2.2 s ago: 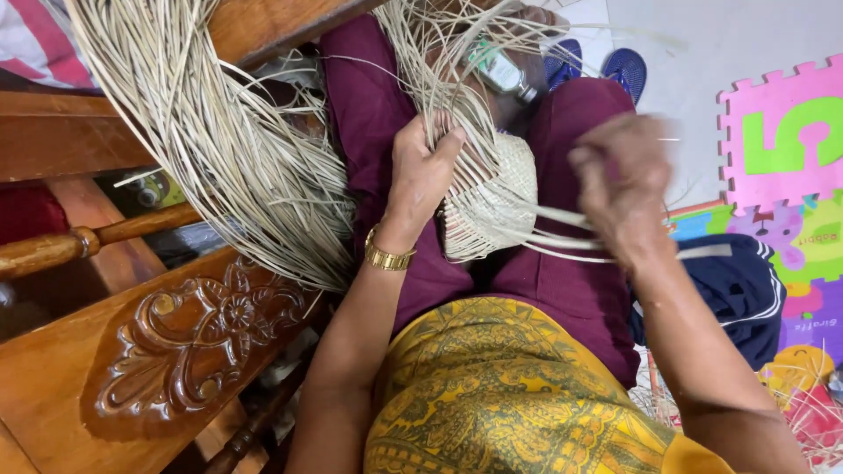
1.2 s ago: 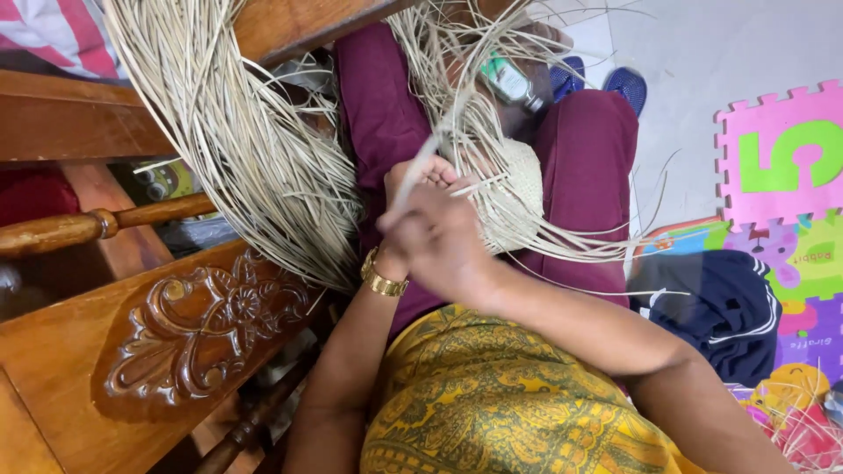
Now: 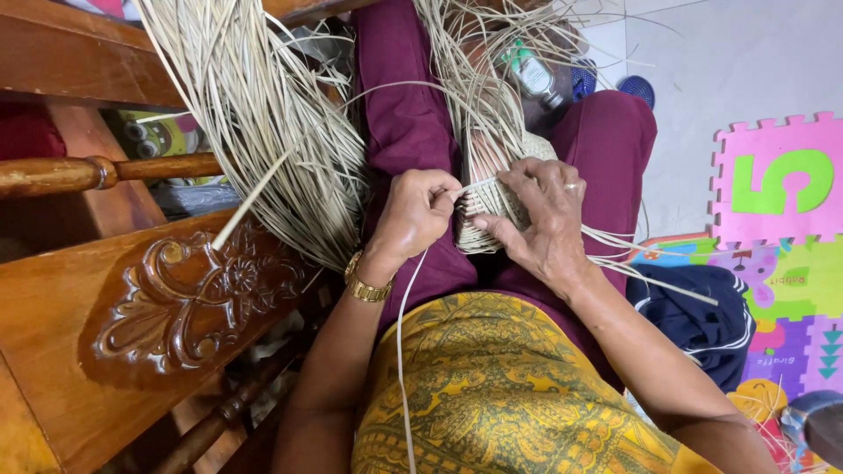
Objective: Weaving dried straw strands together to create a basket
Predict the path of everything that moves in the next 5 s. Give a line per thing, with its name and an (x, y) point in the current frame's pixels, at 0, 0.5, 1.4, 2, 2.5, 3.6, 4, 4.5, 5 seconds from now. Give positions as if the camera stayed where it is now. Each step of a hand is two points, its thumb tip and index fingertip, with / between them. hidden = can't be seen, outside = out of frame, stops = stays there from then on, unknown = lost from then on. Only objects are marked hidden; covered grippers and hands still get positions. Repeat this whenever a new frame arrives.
partly woven straw basket: (495, 200) (516, 193) (523, 212) (532, 211) (526, 207) (507, 189) (504, 180) (506, 185) (503, 189)
small glass bottle with green label: (532, 72) (532, 72) (532, 72) (532, 72) (532, 72) (532, 72) (532, 72) (519, 57) (541, 47)
left hand: (452, 195)/(467, 193) (435, 213)/(445, 214) (322, 210)/(330, 200) (346, 240)/(352, 220) (374, 216)/(374, 244) (504, 205)/(455, 129) (493, 142)/(440, 102) (516, 141)/(477, 102) (523, 130)/(492, 140)
right hand: (473, 216)/(500, 177) (461, 194)/(477, 181) (463, 200)/(480, 174) (463, 200)/(482, 175) (458, 194)/(474, 174) (502, 102)/(517, 130) (567, 33)/(568, 49) (515, 84)/(541, 71) (521, 72)/(548, 51)

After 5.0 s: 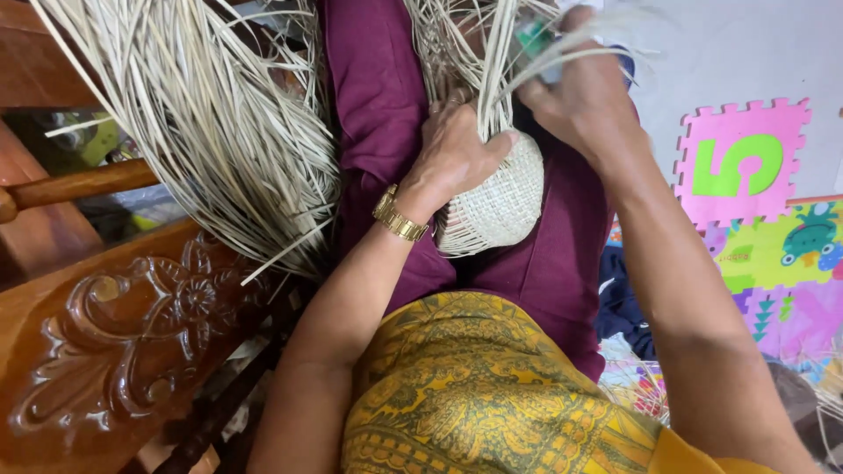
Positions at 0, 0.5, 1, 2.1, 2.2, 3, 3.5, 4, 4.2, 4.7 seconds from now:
partly woven straw basket: (494, 198) (487, 205) (491, 200) (484, 206) (484, 204) (486, 202) (484, 203) (474, 202) (488, 194) (491, 192)
small glass bottle with green label: (543, 45) (542, 175) (575, 213) (529, 173) (540, 199) (538, 211) (528, 225) (511, 217) (527, 274) (542, 276)
left hand: (518, 135)/(483, 144) (524, 124)/(476, 142) (484, 131)/(487, 120) (482, 144)/(488, 119) (479, 148)/(483, 118) (469, 142)/(494, 121) (473, 142)/(493, 119) (477, 121)/(482, 138) (474, 120)/(480, 134) (496, 113)/(480, 106)
right hand: (519, 72)/(550, 50) (516, 195)/(537, 160) (554, 217)/(563, 198) (527, 182)/(515, 154) (546, 222)/(526, 181) (531, 237)/(513, 199) (519, 253)/(506, 211) (490, 245)/(483, 198) (506, 306)/(500, 256) (510, 312)/(508, 252)

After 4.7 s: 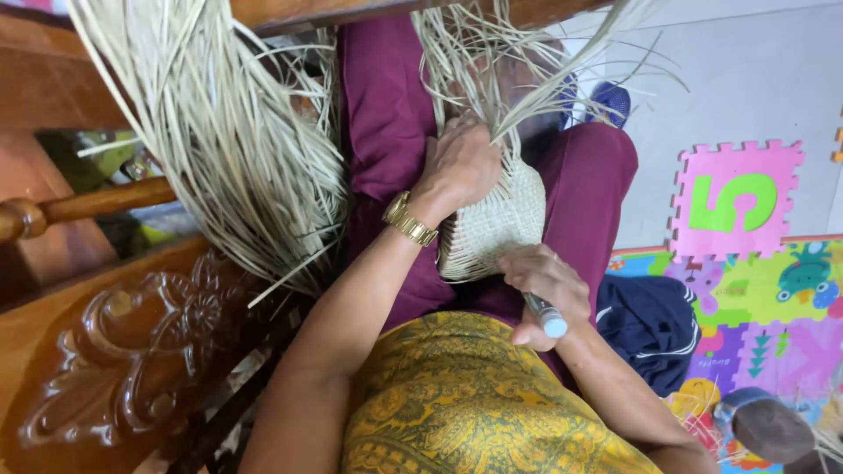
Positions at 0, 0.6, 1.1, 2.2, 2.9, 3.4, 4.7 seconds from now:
partly woven straw basket: (494, 221) (491, 228) (504, 223) (491, 232) (492, 239) (482, 244) (469, 242)
small glass bottle with green label: (541, 308) (556, 198) (553, 91) (496, 110) stops
left hand: (502, 147)/(486, 139) (502, 143)/(483, 144) (478, 212)/(465, 155) (456, 210)/(459, 193) (454, 237)/(452, 183) (453, 233)/(453, 207) (463, 216)/(465, 217)
right hand: (510, 342)/(510, 283) (564, 194)/(544, 176) (556, 72)/(556, 76) (522, 194)/(512, 190) (481, 228)/(478, 199) (474, 229)/(460, 195) (467, 242)/(464, 228)

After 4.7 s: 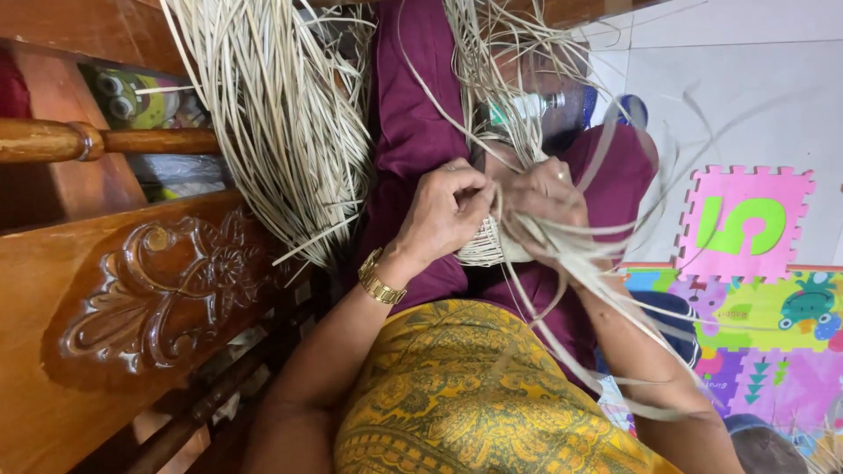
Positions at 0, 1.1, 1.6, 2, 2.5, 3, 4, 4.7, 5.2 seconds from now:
partly woven straw basket: (495, 221) (491, 231) (490, 232) (500, 229) (500, 222) (506, 224) (527, 221) stops
left hand: (490, 197)/(492, 198) (497, 192)/(503, 189) (498, 191)/(505, 188) (489, 195)/(497, 191) (498, 200)/(508, 190) (494, 194)/(497, 189) (510, 192)/(509, 183) (506, 191)/(514, 184) (505, 200)/(520, 184)
right hand: (495, 219)/(492, 207) (492, 211)/(500, 172) (490, 207)/(496, 174) (497, 204)/(499, 168) (514, 225)/(510, 207) (514, 203)/(517, 195) (530, 170)/(531, 147) (544, 206)/(544, 198) (549, 198)/(544, 188)

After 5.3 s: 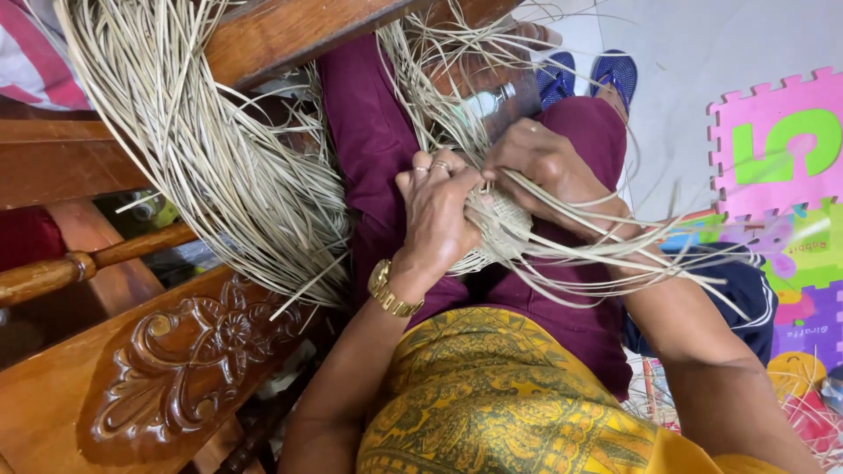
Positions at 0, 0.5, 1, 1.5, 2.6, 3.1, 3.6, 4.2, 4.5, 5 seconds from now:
partly woven straw basket: (490, 226) (488, 228) (492, 216) (492, 208) (485, 215) (486, 210) (482, 211) (479, 221) stops
left hand: (471, 213)/(482, 198) (469, 209)/(482, 193) (480, 197)/(479, 188) (497, 209)/(476, 161) (474, 196)/(476, 177) (428, 123)/(435, 126) (417, 130)/(376, 115) (466, 197)/(434, 202) stops
right hand: (485, 175)/(482, 176) (493, 178)/(489, 181) (506, 184)/(492, 183) (498, 240)/(490, 225) (508, 205)/(492, 188) (528, 254)/(555, 197) (559, 151)/(547, 144) (486, 191)/(478, 180) (488, 191)/(488, 188) (485, 190)/(491, 190)

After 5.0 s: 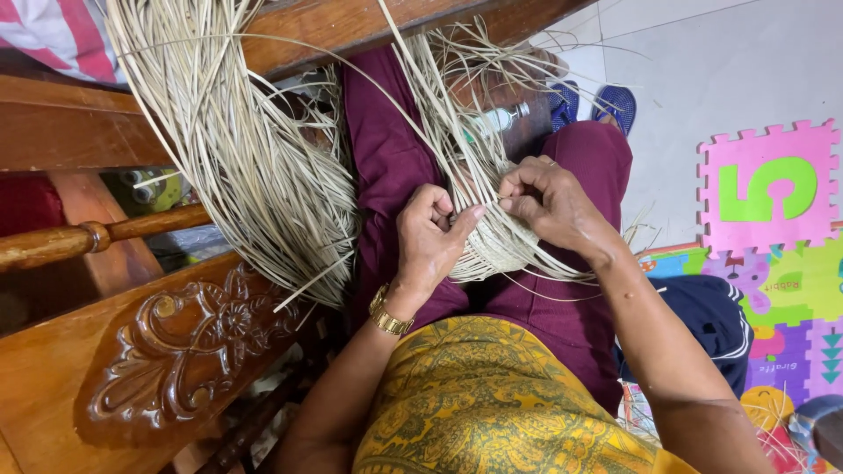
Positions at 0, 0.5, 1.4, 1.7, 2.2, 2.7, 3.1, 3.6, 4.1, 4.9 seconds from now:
partly woven straw basket: (494, 233) (495, 236) (503, 225) (504, 222) (492, 230) (485, 227) (482, 223) (475, 226) (492, 233) (505, 238)
left hand: (479, 209)/(448, 212) (486, 219)/(454, 202) (485, 202)/(509, 184) (485, 201)/(496, 193) (476, 183)/(484, 173) (429, 216)/(411, 226) (427, 223)/(411, 235) (429, 225)/(422, 234) (418, 242)/(411, 235) (324, 273)/(331, 255)
right hand: (499, 203)/(505, 203) (495, 208)/(492, 211) (485, 226)/(522, 186) (484, 227)/(506, 209) (480, 229)/(500, 192) (481, 227)/(495, 191) (479, 226)/(491, 200) (438, 218)/(462, 198) (450, 226)/(462, 198) (448, 226)/(462, 201)

